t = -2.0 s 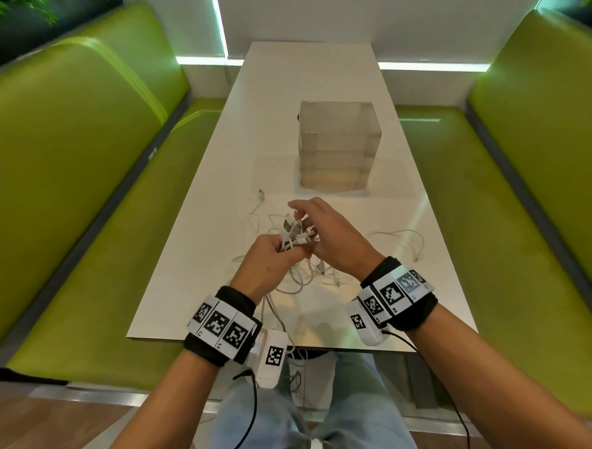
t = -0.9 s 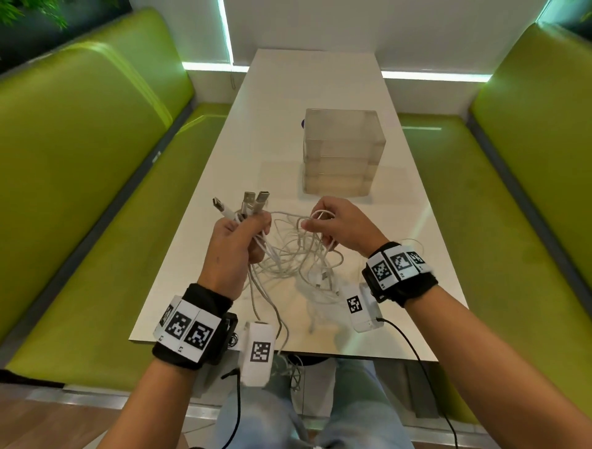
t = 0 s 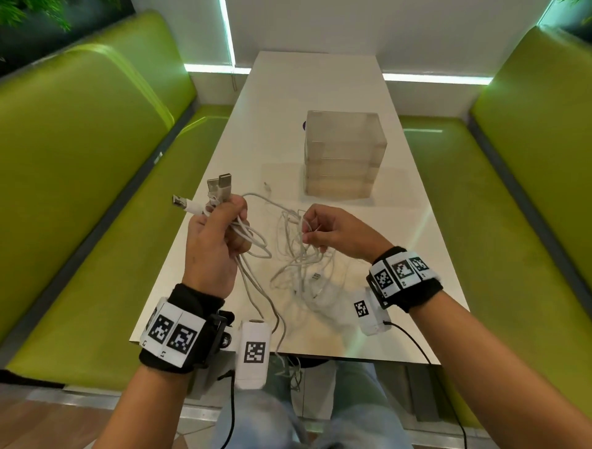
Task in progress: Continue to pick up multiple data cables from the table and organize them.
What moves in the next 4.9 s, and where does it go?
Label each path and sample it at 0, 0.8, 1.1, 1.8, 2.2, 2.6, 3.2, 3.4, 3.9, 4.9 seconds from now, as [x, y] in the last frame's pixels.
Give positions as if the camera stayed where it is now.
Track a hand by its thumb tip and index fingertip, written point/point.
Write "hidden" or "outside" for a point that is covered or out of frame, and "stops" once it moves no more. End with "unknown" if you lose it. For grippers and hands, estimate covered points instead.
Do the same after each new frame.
bunch of white USB cables: [220, 211] [212, 203] [215, 206] [277, 237] [242, 220] [276, 231] [269, 229] [269, 230] [228, 217] [227, 224]
tangle of white data cables: [298, 248] [285, 250] [283, 249] [301, 254] [299, 247] [303, 258] [296, 262] [296, 262] [289, 253] [298, 244]
left hand: [237, 202]/[246, 215] [234, 194]/[243, 207] [238, 196]/[246, 210] [288, 234]/[289, 229] [255, 208]/[262, 213] [289, 224]/[288, 230] [278, 225]/[277, 229] [278, 229]/[278, 234] [241, 213]/[245, 222] [246, 212]/[253, 216]
right hand: [303, 237]/[304, 233] [289, 254]/[281, 242] [288, 236]/[290, 239] [296, 229]/[297, 232] [314, 232]/[318, 238] [294, 230]/[294, 239] [290, 225]/[291, 214] [288, 227]/[289, 217] [305, 240]/[299, 232] [330, 211]/[313, 192]

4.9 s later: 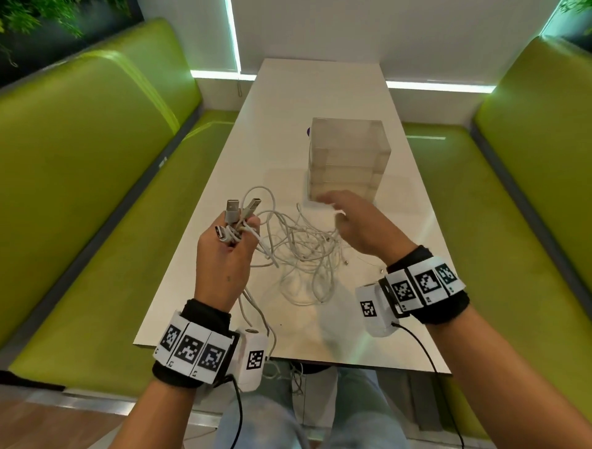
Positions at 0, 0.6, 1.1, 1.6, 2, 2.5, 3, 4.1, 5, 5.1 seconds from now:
bunch of white USB cables: [234, 230] [211, 230] [247, 239] [255, 242] [252, 239] [263, 240] [233, 230] [223, 225] [199, 226] [190, 222]
tangle of white data cables: [303, 250] [303, 248] [305, 251] [305, 263] [304, 253] [311, 250] [311, 247] [306, 251] [311, 252] [312, 252]
left hand: [252, 217]/[259, 222] [228, 216]/[239, 214] [266, 232]/[273, 229] [272, 236]/[281, 237] [267, 233]/[273, 234] [280, 236]/[282, 231] [249, 227]/[253, 231] [238, 218]/[247, 233] [213, 212]/[226, 224] [201, 207]/[214, 224]
right hand: [335, 217]/[317, 198] [331, 237]/[331, 235] [309, 212]/[298, 196] [284, 251]/[289, 246] [331, 235]/[328, 232] [339, 213]/[340, 207] [374, 190]/[374, 186] [321, 225]/[319, 203] [348, 193]/[345, 196] [355, 197]/[351, 200]

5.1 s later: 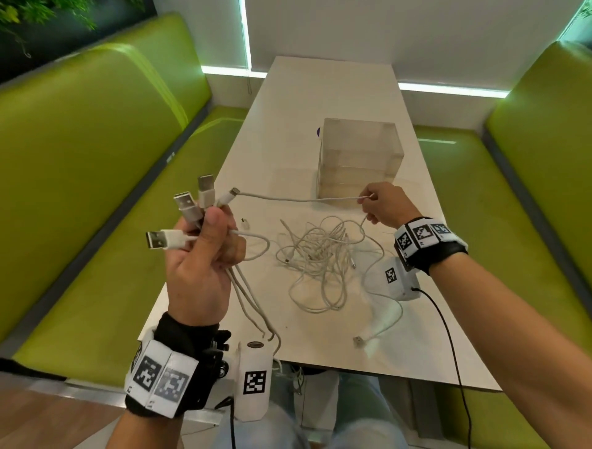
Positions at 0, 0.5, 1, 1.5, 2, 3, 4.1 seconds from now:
bunch of white USB cables: [204, 222] [231, 218] [319, 216] [297, 219] [278, 228] [227, 210] [292, 218]
tangle of white data cables: [320, 255] [328, 254] [340, 253] [330, 254] [326, 254] stops
left hand: [216, 208]/[227, 225] [255, 204]/[257, 226] [337, 209]/[335, 225] [314, 211]/[315, 214] [303, 217]/[307, 222] [252, 188]/[250, 195] [305, 217]/[306, 223]
right hand: [366, 200]/[361, 203] [373, 163]/[364, 173] [329, 189]/[316, 180] [326, 208]/[325, 209] [327, 188]/[340, 187] [350, 220]/[350, 220] [373, 192]/[365, 193]

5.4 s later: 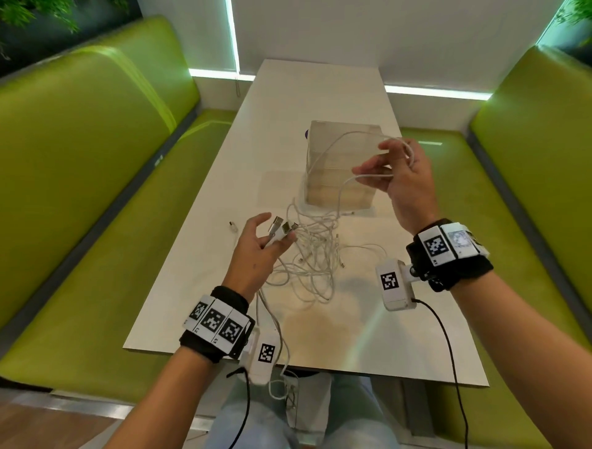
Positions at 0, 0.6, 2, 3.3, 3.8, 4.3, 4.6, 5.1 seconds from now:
bunch of white USB cables: [277, 237] [276, 241] [253, 246] [243, 238] [238, 233] [254, 243] [256, 247] [289, 250]
tangle of white data cables: [314, 248] [317, 250] [311, 256] [315, 256] [315, 256] [315, 256] [315, 256] [315, 285]
left hand: [294, 229]/[275, 214] [291, 234]/[283, 238] [267, 234]/[259, 252] [250, 220]/[248, 239] [245, 212]/[246, 230] [265, 233]/[273, 244] [266, 234]/[281, 247] [296, 239]/[313, 233]
right hand: [395, 142]/[383, 147] [355, 177]/[358, 174] [330, 258]/[332, 269] [341, 300]/[335, 302] [332, 337]/[326, 336] [368, 260]/[367, 251] [384, 279]/[378, 281] [299, 234]/[315, 237]

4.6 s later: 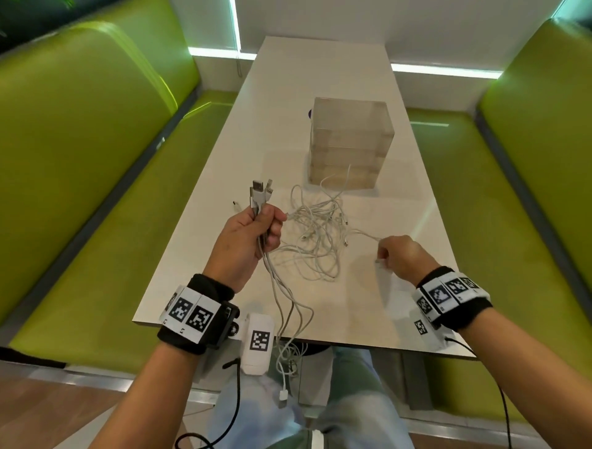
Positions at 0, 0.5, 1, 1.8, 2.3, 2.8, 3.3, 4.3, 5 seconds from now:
bunch of white USB cables: [260, 220] [292, 224] [191, 203] [211, 211] [273, 214] [224, 188] [271, 200] [215, 183] [234, 197]
tangle of white data cables: [319, 230] [319, 251] [314, 226] [326, 245] [318, 254] [320, 259] [312, 250] [324, 249] [319, 253]
left hand: [270, 208]/[285, 220] [300, 213]/[317, 207] [184, 174]/[194, 184] [222, 192]/[228, 202] [294, 211]/[291, 210] [245, 177]/[244, 180] [288, 195]/[288, 196] [229, 172]/[237, 189] [249, 191]/[251, 200]
right hand: [386, 256]/[381, 259] [303, 207]/[319, 210] [342, 229]/[338, 243] [329, 219]/[331, 229] [304, 212]/[300, 218] [312, 209]/[312, 216] [300, 189]/[289, 187] [323, 208]/[321, 208] [314, 209]/[309, 203]

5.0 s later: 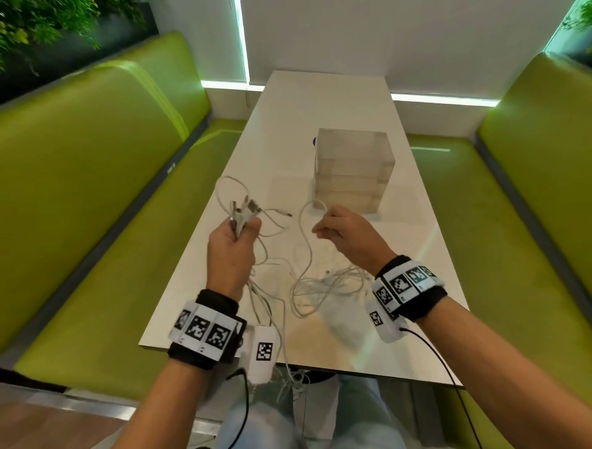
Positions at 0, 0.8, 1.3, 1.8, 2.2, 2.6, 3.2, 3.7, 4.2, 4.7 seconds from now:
bunch of white USB cables: [242, 224] [262, 252] [236, 238] [225, 228] [247, 236] [261, 233] [313, 233] [298, 226] [299, 227] [265, 224]
tangle of white data cables: [324, 278] [318, 291] [338, 272] [338, 272] [337, 270] [337, 261] [334, 271] [331, 273] [327, 272] [313, 275]
left hand: [257, 219]/[258, 227] [280, 251]/[286, 256] [245, 222]/[253, 233] [232, 217]/[238, 223] [251, 223]/[263, 238] [264, 223]/[277, 235] [318, 231]/[324, 238] [299, 223]/[309, 227] [304, 223]/[314, 215] [268, 214]/[280, 221]
right hand: [318, 235]/[314, 229] [317, 260]/[306, 251] [315, 338]/[309, 337] [336, 333]/[313, 323] [363, 295]/[380, 283] [385, 245]/[380, 243] [348, 232]/[346, 231] [339, 222]/[336, 214] [315, 216]/[324, 211] [297, 266]/[289, 260]

